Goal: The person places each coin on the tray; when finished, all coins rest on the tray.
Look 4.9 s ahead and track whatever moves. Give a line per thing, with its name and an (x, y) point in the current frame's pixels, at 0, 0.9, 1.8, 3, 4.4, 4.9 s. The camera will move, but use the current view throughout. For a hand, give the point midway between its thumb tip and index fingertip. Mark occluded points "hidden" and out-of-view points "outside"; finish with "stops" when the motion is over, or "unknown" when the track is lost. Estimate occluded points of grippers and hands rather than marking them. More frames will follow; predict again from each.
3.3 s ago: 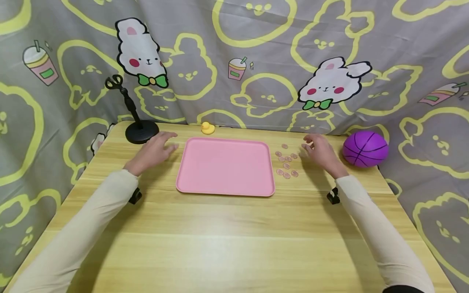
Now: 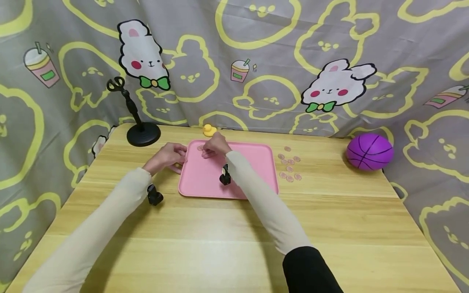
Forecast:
pinkish copper coin: (287, 148) (287, 148) (287, 148) (286, 148) (265, 145) (234, 153)
right hand: (203, 148) (207, 150) (242, 142) (288, 146) (268, 144) (235, 151)

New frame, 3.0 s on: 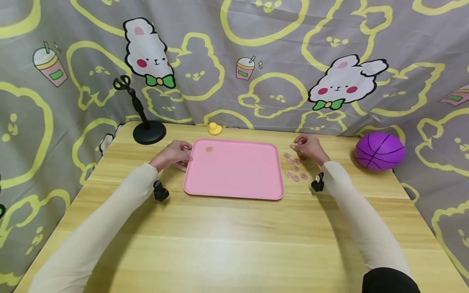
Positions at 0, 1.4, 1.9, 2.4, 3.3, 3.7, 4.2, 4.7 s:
pinkish copper coin: (292, 146) (271, 144) (239, 152) (214, 156) (209, 155) stops
right hand: (294, 145) (274, 142) (240, 149) (215, 154) (210, 157) unknown

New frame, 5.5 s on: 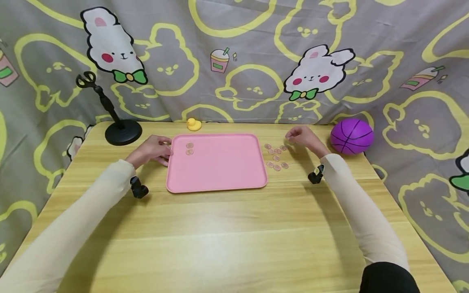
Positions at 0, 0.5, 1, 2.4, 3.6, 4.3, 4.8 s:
pinkish copper coin: (283, 147) (283, 148) (283, 148) (241, 144) (190, 159) stops
right hand: (288, 139) (285, 147) (284, 148) (242, 141) (191, 159) (189, 161) (204, 148)

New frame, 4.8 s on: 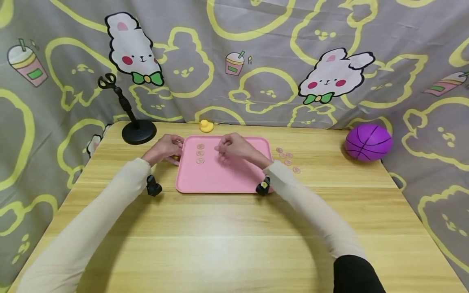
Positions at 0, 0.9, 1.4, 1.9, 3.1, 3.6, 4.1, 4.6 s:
pinkish copper coin: (289, 155) (289, 155) (290, 156) (290, 155) (248, 153) (219, 166) (202, 171) (201, 170)
right hand: (217, 150) (288, 138) (291, 153) (291, 156) (251, 150) (220, 163) (204, 171) (204, 170)

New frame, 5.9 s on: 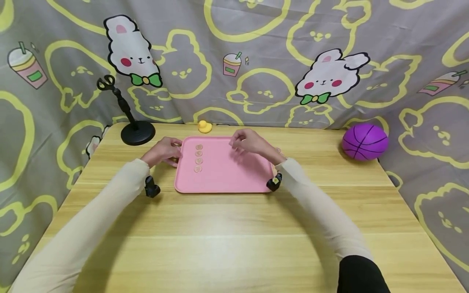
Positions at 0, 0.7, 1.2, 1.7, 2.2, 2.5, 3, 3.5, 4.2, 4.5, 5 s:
pinkish copper coin: (278, 150) (278, 150) (278, 150) (277, 149) (278, 150) (278, 150) (266, 139) (239, 157) (206, 171) (201, 178) (197, 179)
right hand: (231, 145) (272, 136) (279, 140) (279, 147) (279, 147) (280, 148) (266, 141) (240, 155) (207, 169) (201, 175) (199, 179)

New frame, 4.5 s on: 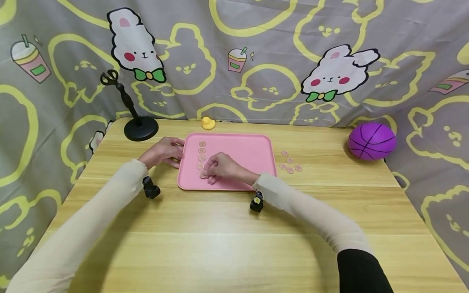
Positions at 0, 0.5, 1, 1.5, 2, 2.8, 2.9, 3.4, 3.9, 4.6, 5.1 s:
right hand: (204, 173) (202, 177) (202, 175) (211, 170) (228, 162) (260, 149) (264, 148) (278, 145) (286, 150) (290, 153) (287, 150)

